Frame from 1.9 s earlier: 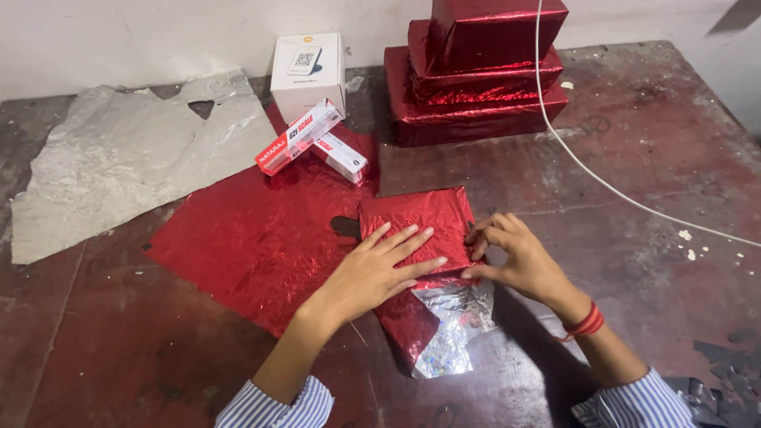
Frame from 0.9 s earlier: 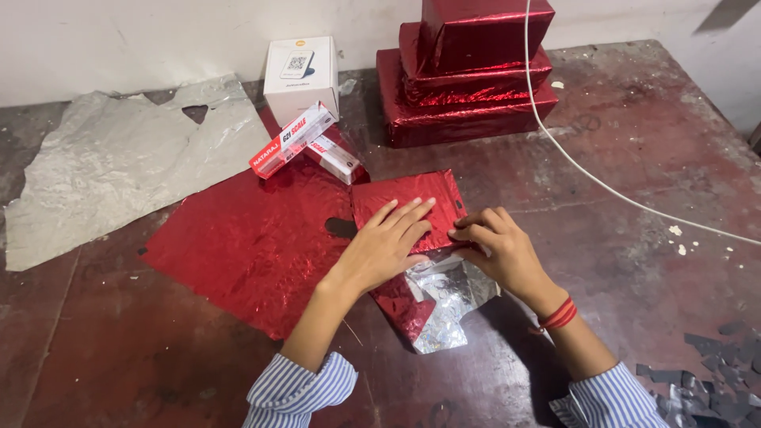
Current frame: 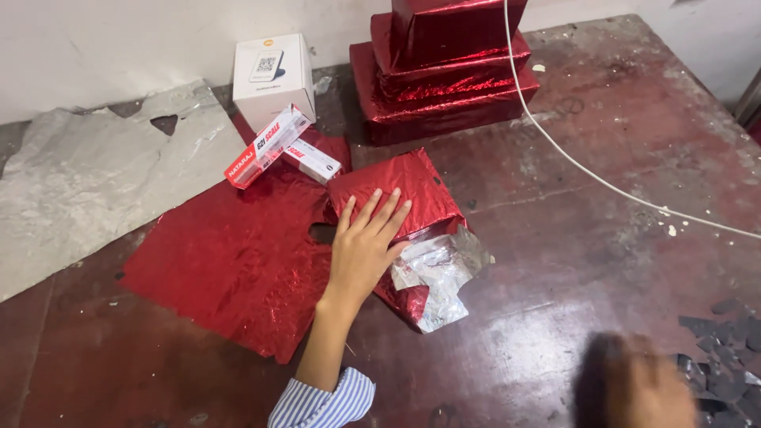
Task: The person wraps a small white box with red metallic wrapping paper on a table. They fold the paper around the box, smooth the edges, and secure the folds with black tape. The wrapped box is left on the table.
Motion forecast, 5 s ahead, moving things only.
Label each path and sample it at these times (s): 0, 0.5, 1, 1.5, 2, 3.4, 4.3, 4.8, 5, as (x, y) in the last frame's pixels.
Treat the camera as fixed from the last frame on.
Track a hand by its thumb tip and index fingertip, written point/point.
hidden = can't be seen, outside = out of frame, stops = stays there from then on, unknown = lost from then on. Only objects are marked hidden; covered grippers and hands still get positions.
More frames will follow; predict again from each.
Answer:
small box in red metallic wrapping paper: (397, 207) (396, 204) (398, 204) (399, 205) hidden (396, 203) (389, 201) stops
small piece of black tape: hidden hidden (606, 282) (592, 261) (589, 263) hidden hidden hidden hidden
right hand: (611, 362)/(618, 336) (674, 367)/(678, 347) (674, 350)/(675, 338) (654, 345)/(663, 331) (593, 269)/(602, 258) (445, 228)/(449, 229) (447, 224)/(451, 201) (447, 217)/(441, 192) (445, 215)/(442, 194)

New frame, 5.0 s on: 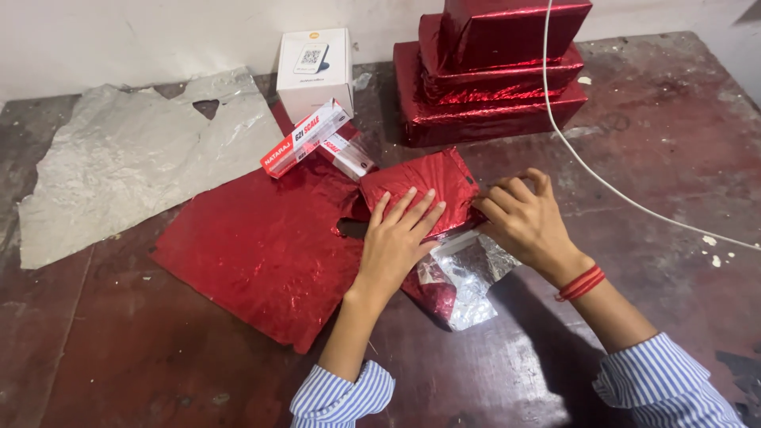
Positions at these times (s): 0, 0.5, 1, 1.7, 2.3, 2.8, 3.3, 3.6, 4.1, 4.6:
small piece of black tape: hidden hidden hidden (489, 267) (469, 276) (467, 255) (460, 246) (463, 242) hidden hidden
right hand: (479, 228)/(479, 206) (477, 231)/(477, 209) (478, 229)/(478, 210) (500, 273)/(502, 253) (484, 274)/(490, 257) (469, 262)/(480, 251) (458, 248)/(472, 247) (457, 242)/(473, 241) (457, 248)/(470, 248) (459, 245)/(471, 251)

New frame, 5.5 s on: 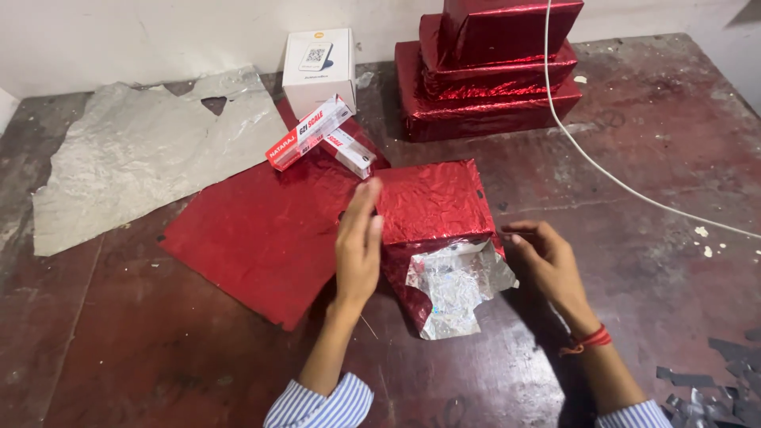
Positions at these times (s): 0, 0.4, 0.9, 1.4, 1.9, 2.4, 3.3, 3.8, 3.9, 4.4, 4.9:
left hand: (384, 219)/(378, 183) (391, 253)/(382, 223) (405, 260)/(411, 245) (406, 268)/(415, 259) (404, 266)/(414, 259) (406, 265)/(407, 263) (469, 247)/(441, 178) (458, 237)/(447, 185) stops
right hand: (516, 240)/(508, 231) (527, 248)/(503, 238) (531, 270)/(538, 251) (502, 275)/(523, 253) (481, 269)/(485, 253) (496, 271)/(497, 247) (484, 280)/(481, 237) (555, 326)/(553, 287) (615, 361)/(627, 320) (688, 419)/(686, 384) (708, 391)/(710, 382)

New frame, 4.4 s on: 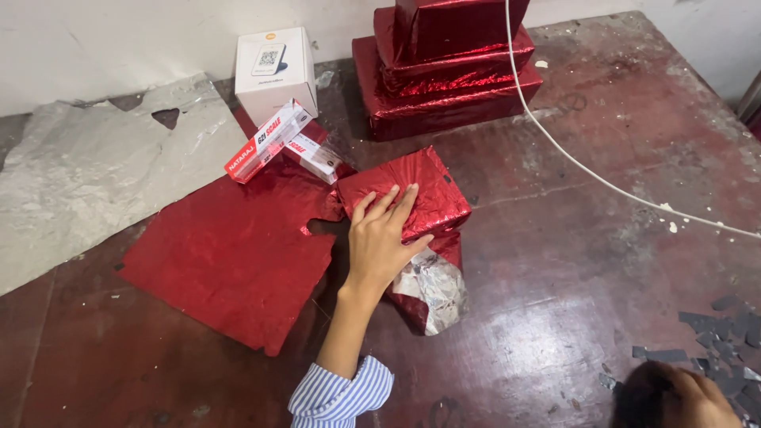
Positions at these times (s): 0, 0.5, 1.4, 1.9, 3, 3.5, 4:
short strip of black tape: hidden hidden (481, 244) (449, 247) hidden hidden hidden
right hand: (665, 388)/(661, 354) (680, 360)/(682, 352) (485, 258)/(481, 244) (457, 261)/(460, 236) (460, 256)/(457, 242) (429, 243)/(436, 231) (429, 238)/(444, 234)

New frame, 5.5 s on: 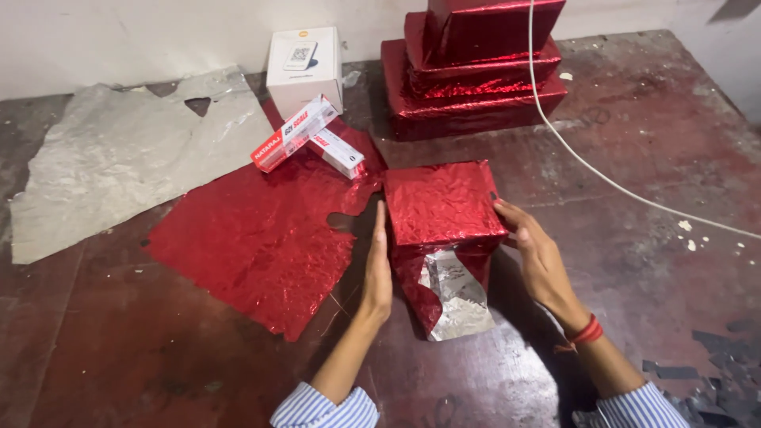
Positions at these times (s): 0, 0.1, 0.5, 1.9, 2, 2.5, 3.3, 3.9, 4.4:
small box in red metallic wrapping paper: (444, 215) (454, 219) (454, 220) (454, 216) (455, 215) (455, 221) (459, 225) stops
left hand: (380, 233)/(377, 204) (389, 238)/(385, 207) (399, 286)/(414, 268) (418, 315)/(433, 293) (422, 310)/(435, 292) (442, 295)/(450, 280) (478, 345)/(483, 330) (430, 255)/(449, 228) (433, 267)/(449, 235)
right hand: (523, 226)/(497, 207) (528, 237)/(518, 214) (489, 307)/(469, 285) (502, 291)/(490, 275) (501, 287)/(491, 271) (512, 260)/(509, 253) (510, 281)/(498, 267) (476, 278)/(492, 266) (497, 264)/(512, 259)

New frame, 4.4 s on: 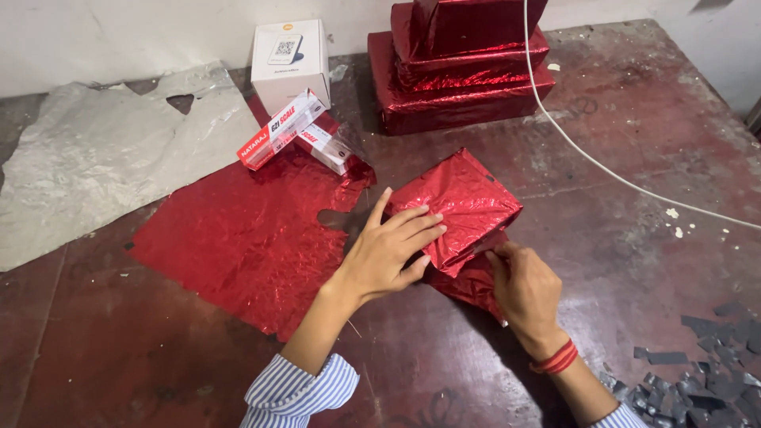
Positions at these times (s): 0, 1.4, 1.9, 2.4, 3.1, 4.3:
small box in red metallic wrapping paper: (455, 216) (451, 215) (451, 213) (446, 214) (445, 197) (439, 199)
left hand: (426, 260)/(442, 227) (440, 276)/(443, 254) (424, 283)/(460, 272) (463, 287)/(444, 258) (432, 250)/(389, 191) (435, 255)/(386, 199)
right hand: (490, 255)/(505, 249) (502, 271)/(508, 272) (484, 248)/(489, 249) (482, 246)/(486, 248) (474, 243)/(480, 245) (640, 352)/(647, 345)

